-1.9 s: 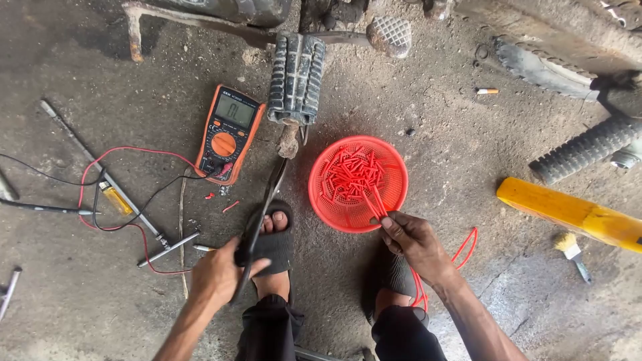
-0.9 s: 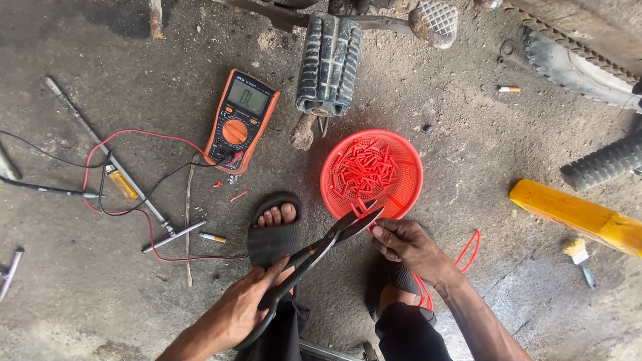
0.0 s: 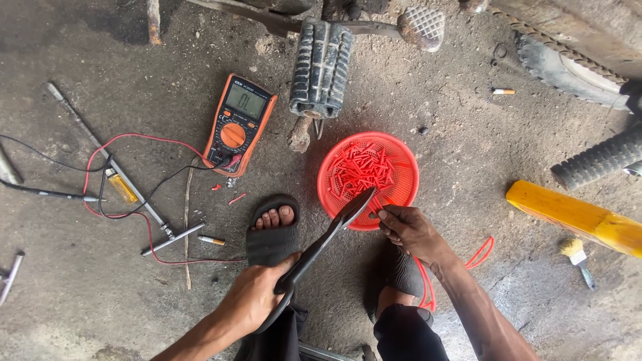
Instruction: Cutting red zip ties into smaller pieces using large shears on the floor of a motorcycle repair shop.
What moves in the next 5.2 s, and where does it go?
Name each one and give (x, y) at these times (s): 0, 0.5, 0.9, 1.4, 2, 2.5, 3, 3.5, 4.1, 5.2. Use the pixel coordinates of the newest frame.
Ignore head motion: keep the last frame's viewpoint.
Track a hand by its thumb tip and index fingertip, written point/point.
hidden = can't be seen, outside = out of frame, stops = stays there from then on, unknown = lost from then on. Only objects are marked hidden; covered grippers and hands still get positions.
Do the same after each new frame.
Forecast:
large black metal shears: (313, 253) (321, 256) (318, 253) (319, 257) (321, 256) (323, 253) (310, 237) (281, 209) (278, 198) (267, 216)
bunch of long red zip ties: (414, 259) (415, 263) (406, 255) (409, 253) (406, 255) (413, 262) (410, 254) (401, 276) (385, 256) (401, 235)
left hand: (286, 293)/(303, 254) (279, 306)/(304, 255) (278, 301)/(302, 261) (276, 307)/(297, 253) (280, 305)/(300, 251) (279, 307)/(304, 256) (280, 294)/(286, 245) (299, 265)/(290, 235) (338, 231)/(342, 229) (271, 268)/(251, 231)
right hand: (381, 214)/(383, 233) (380, 218)/(387, 240) (381, 222)/(369, 229) (384, 214)/(383, 236) (381, 220)/(376, 237) (378, 218)/(379, 236) (380, 210)/(384, 228) (360, 238)/(352, 246) (359, 255)/(358, 264) (389, 221)/(392, 242)

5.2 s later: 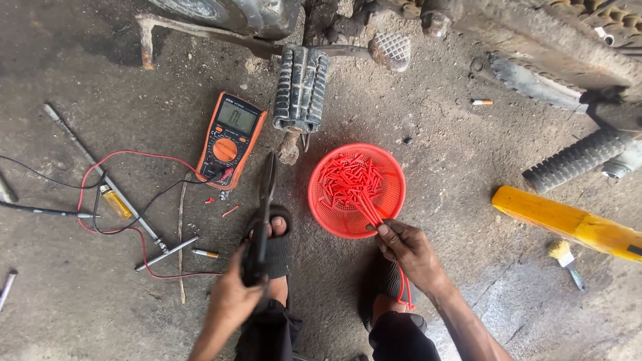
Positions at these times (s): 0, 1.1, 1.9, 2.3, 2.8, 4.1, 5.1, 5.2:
large black metal shears: (261, 229) (303, 264) (313, 261) (319, 267) (315, 270) (268, 225) stops
bunch of long red zip ties: (390, 243) (379, 257) (406, 270) (399, 264) (397, 264) (374, 297) (378, 238) (378, 239)
left hand: (266, 280)/(245, 244) (265, 312)/(279, 263) (284, 308)/(303, 267) (285, 319)/(300, 265) (283, 311)/(309, 273) (337, 281)/(344, 266) (271, 280)/(259, 249) (267, 280)/(252, 244)
right hand: (378, 229)/(382, 250) (363, 240)/(368, 259) (381, 224)/(385, 243) (381, 225)/(384, 245) (373, 224)/(379, 246) (340, 276)/(343, 294) (380, 242)/(368, 250) (379, 241)/(367, 251)

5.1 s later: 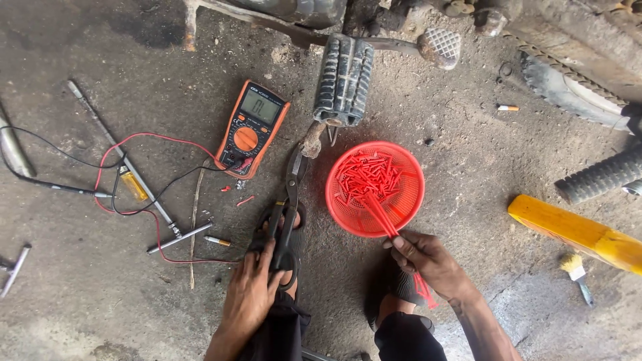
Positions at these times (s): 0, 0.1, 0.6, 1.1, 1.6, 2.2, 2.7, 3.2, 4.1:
large black metal shears: (287, 215) (286, 216) (274, 241) (306, 259) (313, 258) (324, 254) (325, 256) (323, 257) (332, 258)
bunch of long red zip ties: (395, 239) (395, 239) (406, 229) (385, 243) (384, 244) (399, 243) (397, 244) (426, 275) (415, 268)
left hand: (283, 273)/(272, 241) (278, 272)/(265, 236) (255, 256)/(257, 286) (261, 304)/(288, 257) (264, 303)/(291, 255) (285, 299)/(302, 252) (281, 304)/(305, 253) (293, 301)/(318, 269) (288, 311)/(311, 257)
right hand: (397, 242)/(383, 250) (396, 241)/(383, 251) (406, 233)/(392, 239) (386, 249)/(375, 255) (386, 250)/(375, 259) (398, 244)/(386, 253) (396, 246)/(383, 254) (396, 237)/(384, 248) (394, 236)/(381, 244)

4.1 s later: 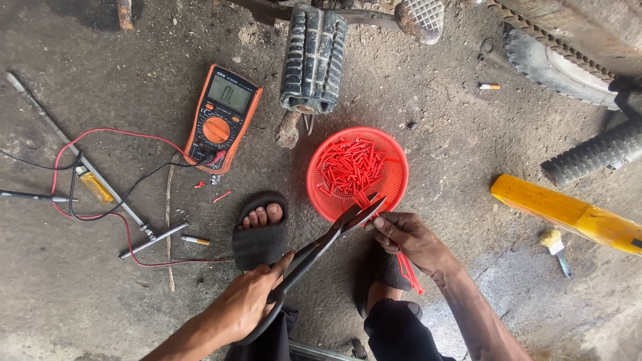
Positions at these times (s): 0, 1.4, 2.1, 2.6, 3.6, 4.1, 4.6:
large black metal shears: (315, 251) (317, 251) (264, 204) stops
bunch of long red zip ties: (400, 256) (405, 247) (360, 261) (344, 250) hidden hidden (370, 249)
left hand: (273, 307)/(293, 251) (271, 305)/(298, 251) (327, 270)/(310, 220) (309, 231)/(313, 231) (289, 245)/(286, 216) unknown
right hand: (378, 225)/(366, 233) (385, 209)/(391, 232) (343, 251)/(354, 268) (359, 261)/(344, 274) (393, 283)/(383, 268) (373, 242)/(363, 222) (361, 243)/(349, 248)

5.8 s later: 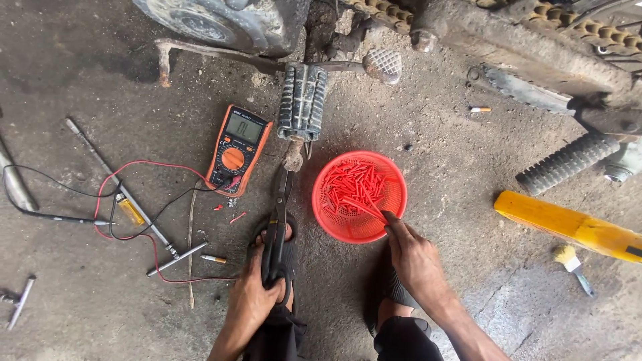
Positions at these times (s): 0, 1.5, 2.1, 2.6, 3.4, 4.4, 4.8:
large black metal shears: (277, 227) (313, 250) (318, 252) (318, 258) (330, 265) (324, 261) (323, 259)
bunch of long red zip ties: (379, 216) (372, 216) (376, 219) (373, 220) (418, 267) stops
left hand: (284, 281)/(261, 249) (281, 305)/(293, 256) (288, 308)/(300, 254) (292, 307)/(313, 272) (292, 316)/(311, 263) (286, 312)/(305, 263) (291, 309)/(315, 277)
right hand: (387, 233)/(387, 209) (386, 242)/(376, 215) (383, 240)/(379, 214) (383, 236)/(377, 212) (395, 227)/(398, 235) (379, 235)/(376, 241) (375, 227)/(366, 231)

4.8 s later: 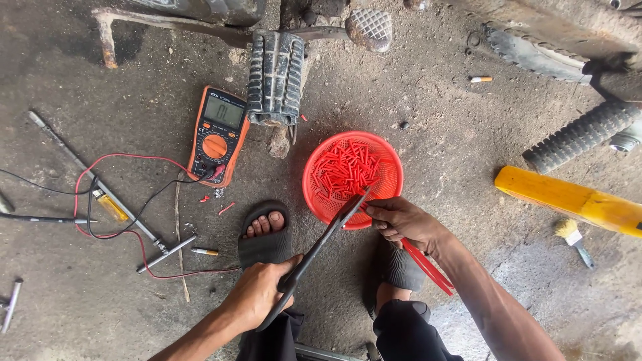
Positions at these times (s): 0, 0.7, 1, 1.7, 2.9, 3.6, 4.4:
large black metal shears: (315, 249) (321, 252) (321, 246) (320, 248) (268, 221) (256, 229) (266, 216)
bunch of long red zip ties: (413, 253) (411, 253) (411, 252) (403, 248) (387, 263) (378, 288) (362, 231)
left hand: (284, 301)/(308, 267) (278, 304)/(303, 255) (275, 302)/(302, 252) (277, 299)/(300, 249) (276, 266)/(256, 229) (333, 251)/(337, 242) (289, 248)/(274, 221)
right hand: (369, 212)/(360, 216) (376, 216)/(383, 233) (376, 217)/(374, 227) (375, 215)/(366, 219) (359, 222)/(355, 229) (348, 251)/(344, 259) (362, 235)/(362, 247)

